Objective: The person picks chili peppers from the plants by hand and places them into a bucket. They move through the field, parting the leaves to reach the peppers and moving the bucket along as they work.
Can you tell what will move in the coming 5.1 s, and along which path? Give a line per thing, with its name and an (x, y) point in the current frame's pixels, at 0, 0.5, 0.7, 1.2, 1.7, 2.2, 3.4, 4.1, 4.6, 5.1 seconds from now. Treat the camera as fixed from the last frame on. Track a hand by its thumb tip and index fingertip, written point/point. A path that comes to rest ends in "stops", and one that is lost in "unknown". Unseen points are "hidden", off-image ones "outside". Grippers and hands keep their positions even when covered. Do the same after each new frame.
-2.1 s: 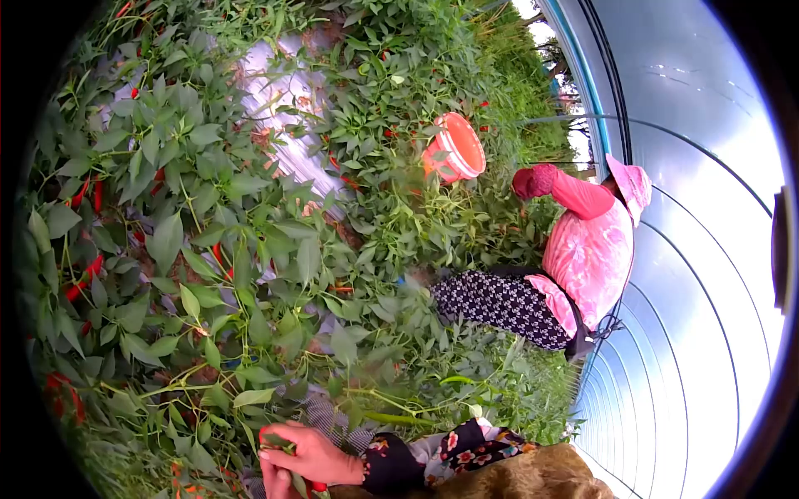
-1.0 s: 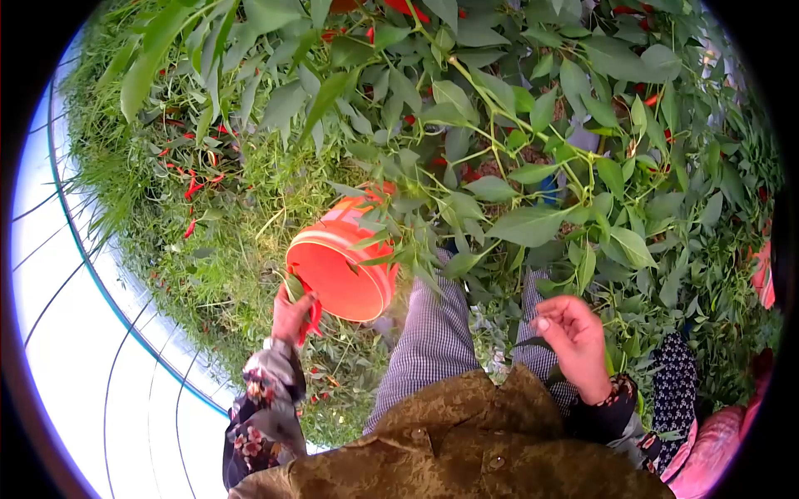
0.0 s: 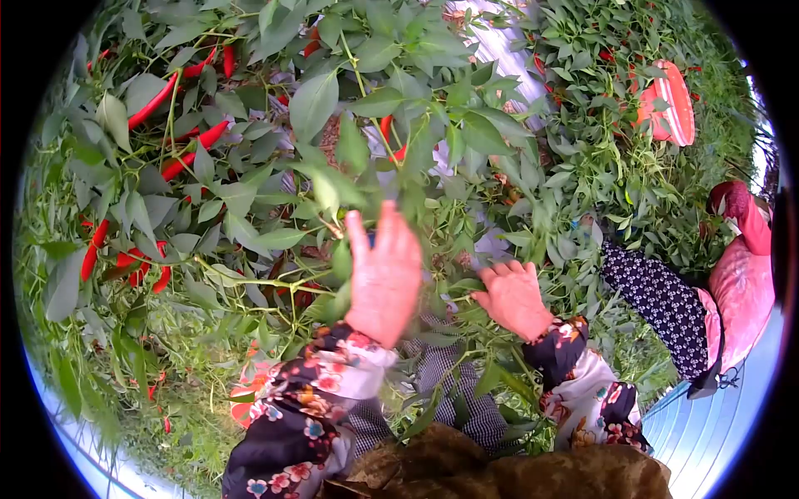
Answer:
bunch of red chili peppers: hidden hidden hidden (410, 197) (397, 198) (402, 203) (138, 331) (186, 472) (198, 492) hidden
leafy chili plant branch: (293, 287) (296, 284) (284, 281) (349, 206) (350, 217) (332, 247) (327, 360) (346, 312) (309, 309) (277, 306)
left hand: (404, 263)/(407, 232) (388, 248)/(378, 225) (377, 226)/(369, 204) (353, 193)/(358, 178) (350, 221)/(358, 207) (352, 234)/(363, 222) (377, 258)/(375, 234) (371, 263)/(350, 227) (385, 374)/(384, 357) (360, 402)/(373, 389)
right hand: (478, 296)/(486, 276) (417, 173)/(419, 161) (389, 174)/(390, 156) (400, 251)/(399, 211) (444, 222)/(419, 199) (425, 249)/(407, 232) (218, 429)/(202, 415) outside (206, 498)/(195, 477) (410, 189)/(405, 193)

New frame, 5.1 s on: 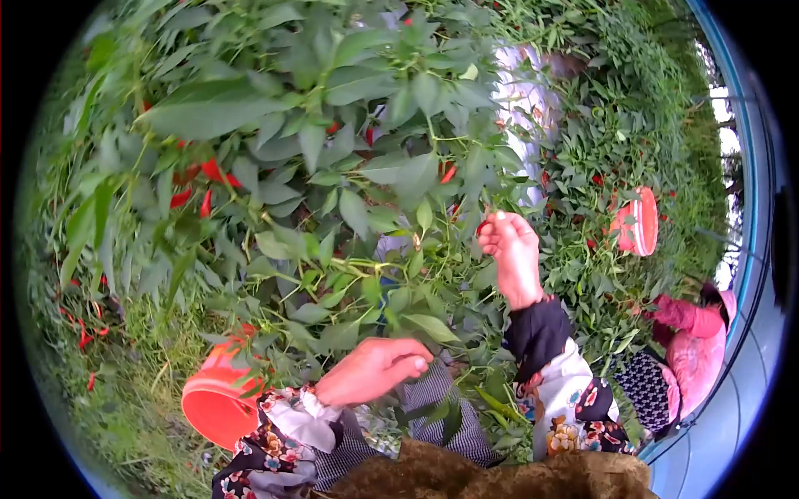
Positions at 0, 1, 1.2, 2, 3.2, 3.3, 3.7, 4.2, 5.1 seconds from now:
leafy chili plant branch: (368, 268) hidden hidden (415, 192) (513, 253) (500, 262) (496, 273) (500, 282) (500, 280)
left hand: (420, 363)/(427, 357) (427, 185)/(418, 174) (430, 180)/(421, 170) (435, 178)/(432, 173) (512, 258)/(513, 254) (509, 262)/(512, 258) (502, 275)/(505, 269) (500, 286)/(504, 281) (498, 290)/(499, 286)
right hand: (491, 219)/(484, 222) (448, 157)/(445, 156) (454, 156)/(453, 165) (510, 208)/(510, 212) (559, 331)/(556, 324) (546, 343)/(544, 338) (509, 299)/(514, 294) (544, 321)/(540, 334) (504, 299)/(502, 281)

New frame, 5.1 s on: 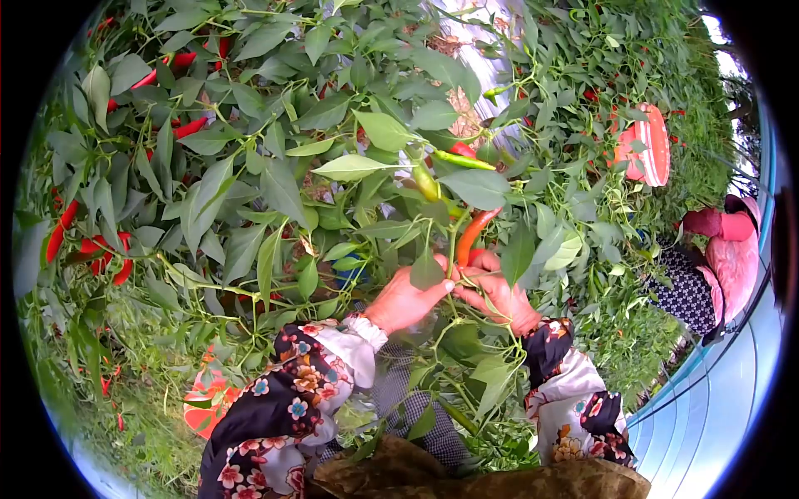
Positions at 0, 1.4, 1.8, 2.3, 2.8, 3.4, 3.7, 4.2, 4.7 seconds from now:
bunch of red chili peppers: hidden (468, 170) (466, 170) (518, 87) (600, 185) (504, 293) (507, 303) (497, 301) (493, 299)
leafy chili plant branch: (449, 268) (448, 269) (449, 267) (454, 263) (438, 258) (453, 257) (451, 242) (450, 238) (435, 246)
left hand: (447, 284)/(450, 276) (446, 293)/(455, 282) (454, 294)/(458, 281) (456, 289)/(459, 277) (439, 273)/(438, 251) (437, 270)/(444, 258) (426, 230)/(432, 221) (434, 243)/(428, 228) (443, 251)/(430, 254)
right hand: (461, 290)/(455, 267) (454, 149)/(453, 135) (446, 139)/(442, 129) (453, 135)/(458, 125) (570, 122)/(582, 139) (464, 253)/(457, 252) (461, 264)/(457, 266) (460, 276)/(461, 276) (461, 279)/(463, 279)

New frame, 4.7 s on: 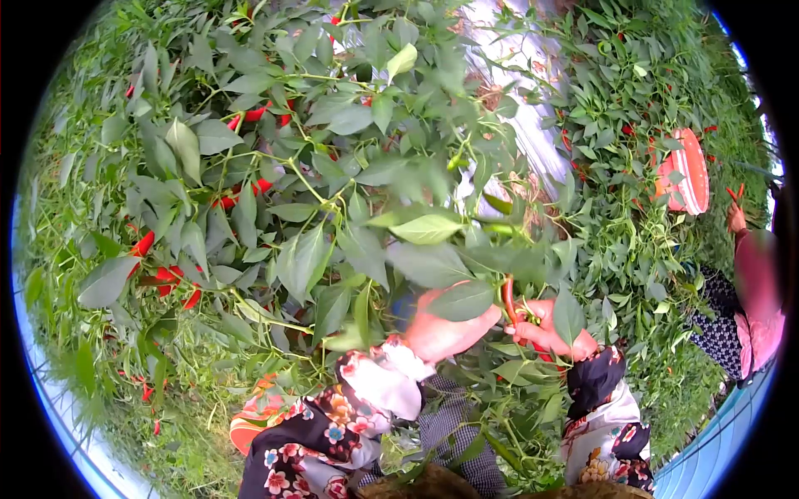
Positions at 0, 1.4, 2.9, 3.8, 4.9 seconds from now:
leafy chili plant branch: (487, 299) (239, 413) hidden hidden hidden
left hand: (493, 305)/(482, 308) outside/(283, 484) (363, 225)/(363, 213) (437, 240)/(448, 211) (366, 329)/(363, 328)
right hand: (509, 328)/(511, 328) (242, 494)/(240, 487) (412, 173)/(414, 173) (465, 273)/(461, 243) (470, 318)/(467, 291)

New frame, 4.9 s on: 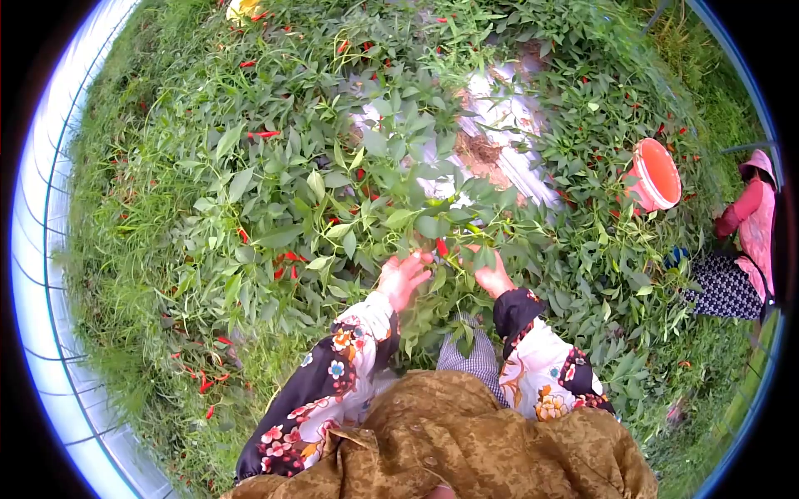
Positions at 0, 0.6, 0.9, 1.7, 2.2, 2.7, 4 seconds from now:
bunch of red chili peppers: (441, 247) (481, 272) (511, 291) (508, 298) (496, 318) (498, 319) (484, 314)
left hand: (417, 254)/(416, 255) (430, 256)/(429, 253) (438, 255)/(440, 251) (442, 290)/(444, 284) (450, 287)/(448, 274) (455, 285)/(446, 269) (463, 274)/(456, 272)
right hand: (465, 262)/(463, 251) (470, 269)/(475, 264) (499, 250)/(499, 256) (482, 255)/(486, 246) (471, 283)/(465, 264) (463, 276)/(462, 260) (460, 263)/(460, 258)

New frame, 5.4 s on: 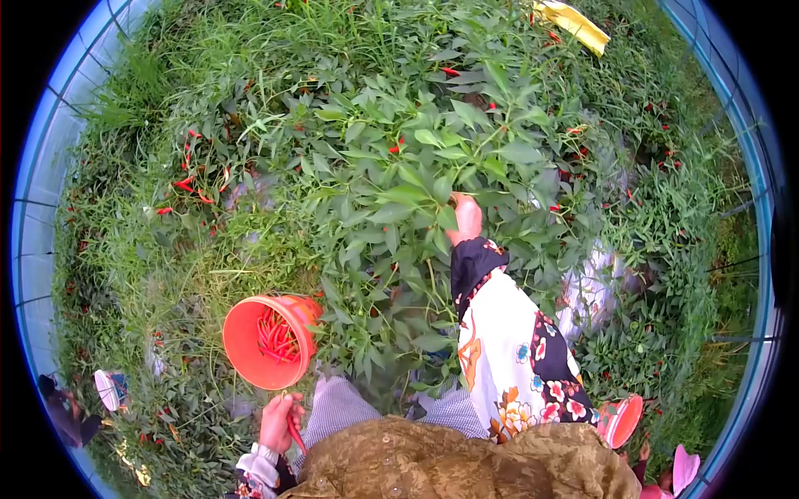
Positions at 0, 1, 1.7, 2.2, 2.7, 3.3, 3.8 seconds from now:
orange plastic bucket: (271, 339) (271, 339) (271, 339) (271, 339) (271, 339) (247, 290) (223, 249)
left hand: (289, 395)/(299, 397) (233, 367)/(232, 359) (263, 424)/(262, 419) (273, 426)/(273, 423) (268, 394)/(277, 400) (239, 328)/(242, 327) (215, 275)/(216, 275)
right hand: (445, 204)/(450, 193) (269, 321)/(271, 317) (451, 208)/(452, 203) (534, 147)/(530, 149) (319, 359)/(319, 352) (333, 344)/(333, 341) (319, 332)/(320, 330)

